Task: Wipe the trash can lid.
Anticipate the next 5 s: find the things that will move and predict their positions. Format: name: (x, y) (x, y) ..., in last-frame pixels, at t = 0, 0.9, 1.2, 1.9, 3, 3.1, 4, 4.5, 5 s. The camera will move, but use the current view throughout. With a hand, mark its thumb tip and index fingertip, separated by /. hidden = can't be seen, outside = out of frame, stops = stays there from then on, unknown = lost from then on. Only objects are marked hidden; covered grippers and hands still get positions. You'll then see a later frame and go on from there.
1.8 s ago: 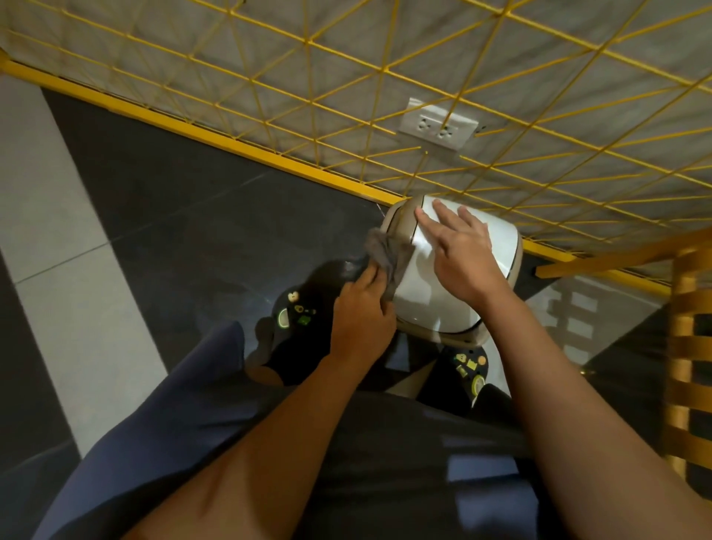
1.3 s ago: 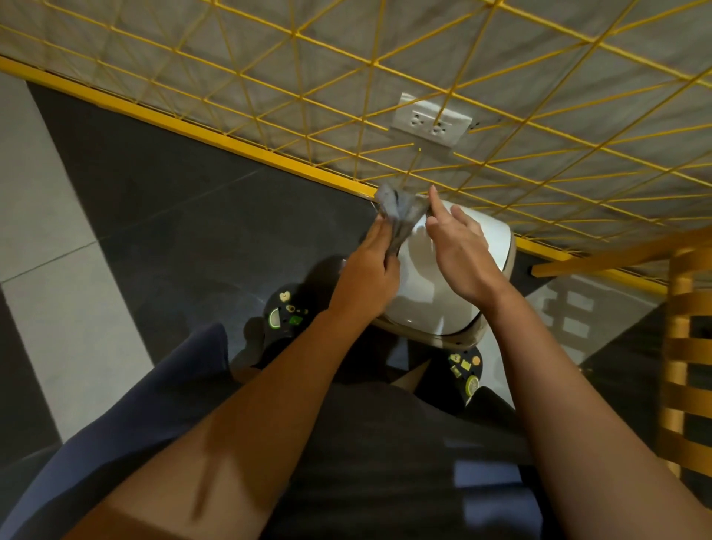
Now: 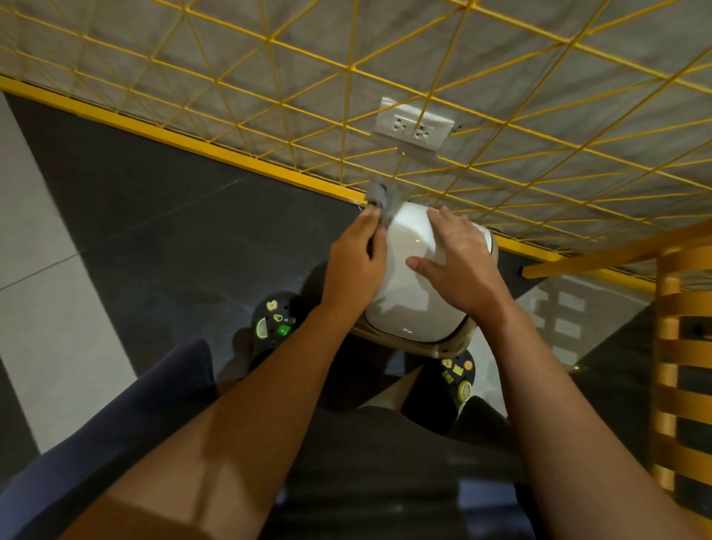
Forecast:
grey cleaning cloth: (383, 198) (349, 253) (372, 217) (348, 313) (330, 307) (321, 317) (327, 304) (328, 295) (333, 295)
left hand: (383, 227)/(379, 204) (350, 277)/(352, 261) (372, 252)/(366, 221) (380, 352)/(370, 341) (323, 299)/(331, 304) (313, 302)/(322, 297) (353, 320)/(325, 299) (336, 304)/(326, 286) (336, 301)/(331, 286)
right hand: (408, 256)/(432, 205) (408, 253)/(414, 206) stops

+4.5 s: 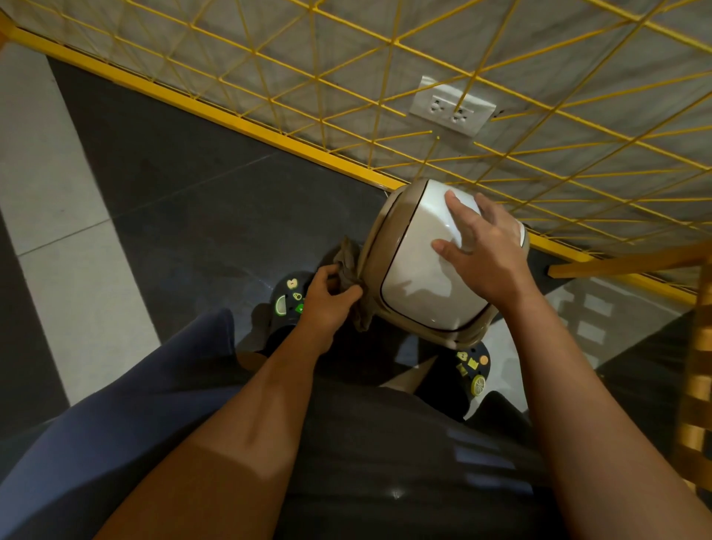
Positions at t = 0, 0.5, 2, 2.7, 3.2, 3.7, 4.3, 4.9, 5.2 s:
grey cleaning cloth: (352, 276) (356, 277) (371, 226) (391, 189) (375, 216) (395, 172) (435, 195) (610, 322) (550, 281)
beige trash can with white swing lid: (442, 263) (445, 264) (441, 262) (440, 261) (441, 261) (442, 260) (460, 257) (477, 274) (459, 272)
left hand: (360, 286)/(350, 267) (359, 283)/(355, 268) (375, 235)/(375, 224) (392, 198)/(391, 199) (378, 225)/(372, 214) (399, 181)/(395, 173) (397, 187)/(434, 170) (491, 252)/(498, 234) (462, 264)/(493, 203)
right hand: (436, 236)/(450, 189) (436, 240)/(448, 191) (437, 243)/(451, 192) (435, 242)/(448, 191) (434, 240)/(449, 191) (434, 240)/(449, 189) (455, 224)/(460, 198) (645, 312)/(642, 328) (539, 298)/(542, 292)

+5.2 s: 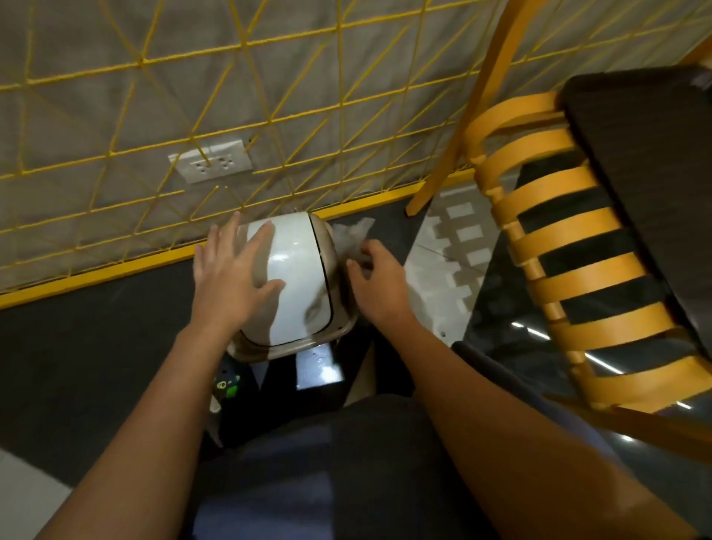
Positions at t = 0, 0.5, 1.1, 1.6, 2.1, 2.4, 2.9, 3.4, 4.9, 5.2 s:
grey cleaning cloth: (350, 243) (340, 259) (363, 332) (341, 329) (347, 329) (345, 335) (355, 328) (355, 312) (319, 215) (314, 218)
right hand: (350, 261)/(354, 253) (342, 288)/(342, 255) (382, 304)/(370, 318) (333, 334)/(365, 300) (352, 316)/(353, 315) (344, 325)/(348, 313) (350, 316)/(352, 315) (355, 302)/(352, 302) (328, 215)/(320, 206) (316, 201)/(311, 201)

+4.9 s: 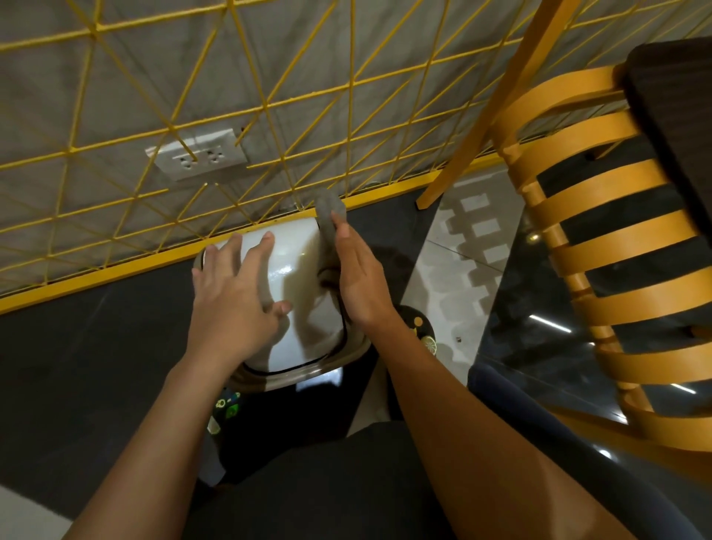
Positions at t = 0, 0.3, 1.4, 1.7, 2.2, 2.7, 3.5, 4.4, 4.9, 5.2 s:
grey cleaning cloth: (329, 223) (322, 225) (372, 320) (369, 300) (371, 330) (368, 294) (359, 260) (354, 341) (366, 270) (299, 277)
beige trash can with white swing lid: (285, 301) (284, 300) (286, 302) (285, 300) (283, 303) (285, 300) (282, 300) (266, 325) (263, 329) (262, 329)
left hand: (288, 297)/(265, 229) (289, 297)/(267, 227) (316, 298)/(302, 226) (316, 300)/(302, 227) (316, 298)/(300, 225) (316, 298)/(303, 223) (318, 294)/(304, 222) (274, 346)/(325, 291) (304, 331)/(244, 250) (304, 340)/(248, 254)
right hand: (342, 224)/(330, 210) (325, 205)/(317, 203) (369, 324)/(368, 295) (363, 293)/(362, 273) (367, 329)/(365, 314) (362, 285)/(361, 268) (352, 252)/(354, 240) (355, 337)/(358, 339) (373, 247)/(368, 257) (295, 260)/(299, 249)

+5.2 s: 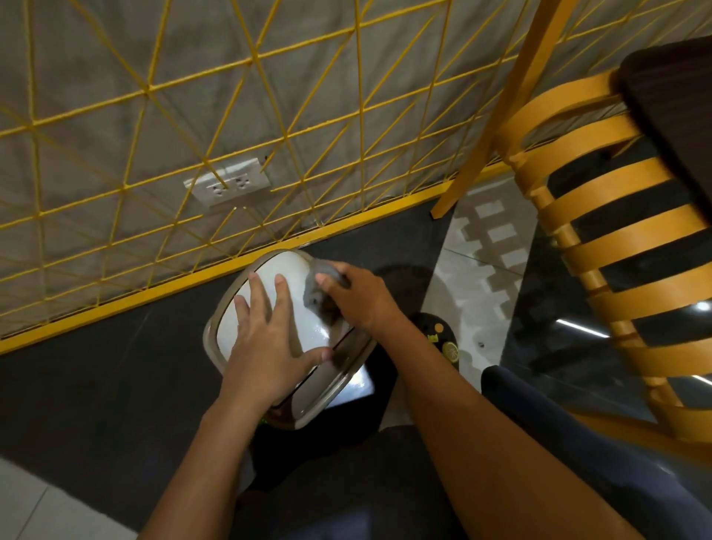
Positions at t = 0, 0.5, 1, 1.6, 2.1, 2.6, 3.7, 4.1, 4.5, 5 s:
grey cleaning cloth: (322, 287) (304, 277) (278, 258) (350, 323) (353, 325) (340, 354) (318, 405) (292, 402) (307, 392) (304, 391)
beige trash can with white swing lid: (290, 335) (289, 333) (286, 334) (289, 335) (287, 334) (277, 315) (256, 325) stops
left hand: (328, 344)/(275, 267) (328, 343)/(276, 265) (335, 346)/(279, 267) (335, 341)/(276, 266) (335, 341)/(277, 265) (300, 348)/(286, 252) (314, 394)/(308, 395) (296, 389)/(286, 390) (313, 378)/(304, 389) (311, 369)/(298, 385)
right hand: (317, 272)/(320, 261) (304, 259)/(306, 255) (269, 241)/(277, 246) (353, 300)/(349, 294) (365, 307)/(367, 296) (348, 334)/(348, 327) (314, 346)/(311, 364) (275, 358)/(249, 323) (274, 361)/(246, 327) (279, 360)/(248, 354)

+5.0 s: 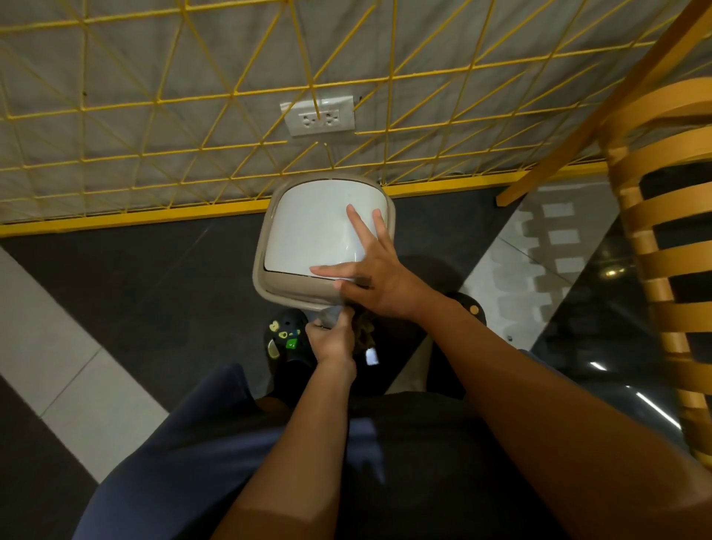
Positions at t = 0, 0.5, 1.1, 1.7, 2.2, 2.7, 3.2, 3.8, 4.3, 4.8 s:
grey cleaning cloth: (344, 322) (328, 324) (351, 329) (336, 323) (327, 322) (301, 317) (308, 315) (347, 316) (352, 318) (382, 318)
left hand: (355, 303)/(338, 316) (332, 308)/(316, 315) (354, 308)/(347, 314) (348, 312)/(335, 314) (330, 308)/(316, 314) (306, 302)/(299, 306) (315, 302)/(311, 305) (343, 300)/(335, 304) (349, 302)/(345, 303) (368, 303)/(366, 305)
right hand: (337, 281)/(311, 269) (335, 280)/(313, 268) (338, 282)/(314, 267) (342, 277)/(314, 268) (343, 278)/(316, 269) (330, 279)/(311, 265) (312, 273)/(313, 215) stops

